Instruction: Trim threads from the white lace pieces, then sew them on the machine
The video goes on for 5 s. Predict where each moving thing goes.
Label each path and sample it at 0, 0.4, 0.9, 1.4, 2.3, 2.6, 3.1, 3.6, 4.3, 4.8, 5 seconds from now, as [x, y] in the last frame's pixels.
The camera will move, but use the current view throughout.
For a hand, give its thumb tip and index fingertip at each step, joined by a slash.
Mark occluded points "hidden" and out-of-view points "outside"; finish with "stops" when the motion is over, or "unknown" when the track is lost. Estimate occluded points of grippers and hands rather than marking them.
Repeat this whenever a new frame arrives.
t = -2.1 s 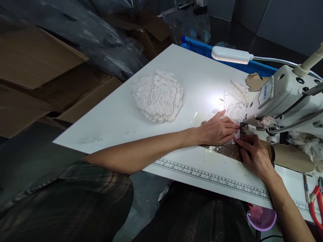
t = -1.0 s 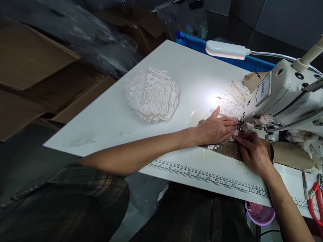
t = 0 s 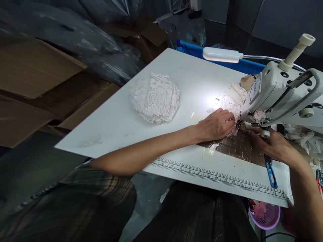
blue thread snips: [271, 172] [271, 172] [271, 172] [271, 172] [271, 167] [251, 147] [242, 130] [243, 129] [235, 165] [241, 155] [241, 155]
white lace piece: [228, 117] [228, 119] [228, 119] [228, 118] [229, 117] [227, 115] [223, 119] [224, 119] [223, 125] [227, 120] [226, 119]
left hand: [234, 125]/[232, 126] [232, 131]/[233, 132] [231, 133]/[234, 132] [232, 132]/[233, 131] [232, 132]/[237, 132] [237, 129]/[240, 119] [235, 127]/[238, 116] [235, 127]/[240, 113] [233, 121]/[234, 120] [233, 129]/[234, 131] [230, 129]/[233, 132]
right hand: [252, 135]/[251, 137] [249, 131]/[244, 133] [246, 134]/[240, 133] [246, 134]/[238, 132] [269, 167]/[269, 166] [247, 146]/[249, 147] [239, 129]/[245, 131] [238, 127]/[243, 130] [232, 167]/[232, 160] [250, 126]/[247, 127] [249, 131]/[244, 129]

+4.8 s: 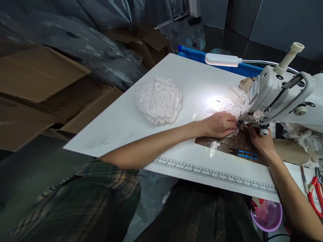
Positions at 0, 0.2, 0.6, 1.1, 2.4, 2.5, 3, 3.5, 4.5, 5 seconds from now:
white lace piece: [228, 121] [227, 119] [229, 118] [228, 120] [225, 116] [225, 115] [226, 112] [226, 111] [228, 105] [221, 112]
left hand: [233, 129]/[234, 131] [230, 129]/[234, 132] [232, 127]/[233, 131] [235, 130]/[233, 131] [232, 136]/[230, 134] [231, 136]/[230, 134] [232, 136]/[233, 130] [231, 135]/[233, 128] [232, 114]/[237, 109] [174, 101]/[168, 94]
right hand: [249, 126]/[247, 127] [249, 131]/[244, 129] [246, 132]/[241, 130] [247, 133]/[242, 131] [241, 139]/[235, 132] [240, 139]/[235, 131] [246, 135]/[242, 134] [248, 132]/[246, 133] [234, 148]/[229, 143] unknown

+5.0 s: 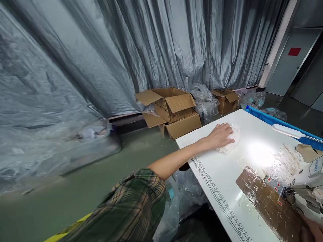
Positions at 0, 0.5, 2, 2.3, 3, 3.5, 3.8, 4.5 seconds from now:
white lace piece: [227, 137] [255, 164] [296, 221] [261, 198] [257, 193] [267, 191] [269, 186] [264, 192]
left hand: [235, 141]/[233, 135] [257, 164]/[256, 166] [278, 209]/[282, 217] [277, 169]/[272, 182] [277, 190]/[284, 189] [265, 210]/[258, 207] [269, 185]/[265, 187] [271, 209]/[272, 212]

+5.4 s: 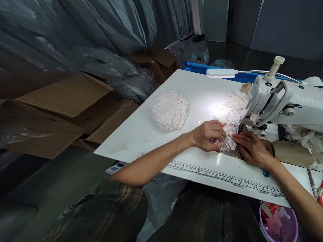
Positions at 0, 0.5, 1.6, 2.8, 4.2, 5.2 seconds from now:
left hand: [226, 143]/[224, 144] [225, 142]/[232, 130] [229, 144]/[231, 145] [231, 143]/[231, 144] [232, 148]/[233, 139] [231, 148]/[232, 140]
right hand: [239, 146]/[230, 139] [241, 145]/[232, 137] [243, 143]/[233, 136] [247, 148]/[237, 141] [243, 153]/[233, 144] [243, 152]/[233, 144]

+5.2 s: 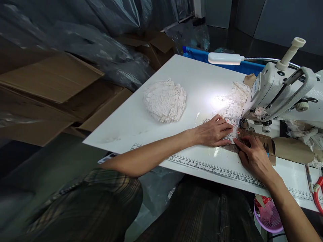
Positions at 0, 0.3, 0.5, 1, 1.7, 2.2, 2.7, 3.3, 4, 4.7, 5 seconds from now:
white lace piece: [227, 130] [227, 130] [227, 130] [228, 129] [228, 124] [229, 122] [230, 120] [229, 120] [229, 119] [229, 117] [228, 116]
left hand: [230, 143]/[232, 134] [230, 142]/[232, 134] [231, 143]/[235, 131] [231, 141]/[234, 132] [233, 133]/[237, 129] [234, 133]/[238, 129] [233, 133]/[237, 130] [234, 133]/[234, 134] [234, 131]/[235, 131] [238, 129]/[234, 125] [239, 130]/[235, 124]
right hand: [242, 148]/[232, 139] [242, 148]/[232, 139] [242, 148]/[232, 139] [242, 148]/[232, 139] [242, 143]/[235, 135] [242, 143]/[235, 134] [243, 142]/[234, 134] [243, 142]/[235, 134] [242, 140]/[235, 131] [245, 136]/[240, 126] [252, 132]/[247, 130]

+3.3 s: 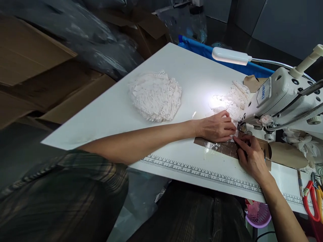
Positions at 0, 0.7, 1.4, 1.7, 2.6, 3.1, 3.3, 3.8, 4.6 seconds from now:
blue thread snips: [264, 159] [264, 159] [264, 159] [264, 159] [264, 159] [264, 159] [264, 159] [259, 158] [243, 131]
white lace piece: [228, 122] [227, 122] [228, 119] [226, 118] [227, 116] [227, 116] [227, 116] [227, 117] [224, 111]
left hand: [232, 137]/[232, 137] [232, 135]/[232, 135] [236, 133]/[231, 128] [237, 133]/[232, 127] [237, 127]/[236, 129] [233, 132]/[233, 134] [234, 132]/[233, 133] [234, 131]/[237, 134] [235, 127]/[238, 120]
right hand: [241, 146]/[232, 138] [240, 145]/[232, 135] [243, 141]/[238, 129] [250, 136]/[245, 134] [239, 141]/[233, 132] [249, 141]/[241, 136] [267, 138]/[260, 134] [261, 159]/[258, 161] [239, 130]/[244, 131]

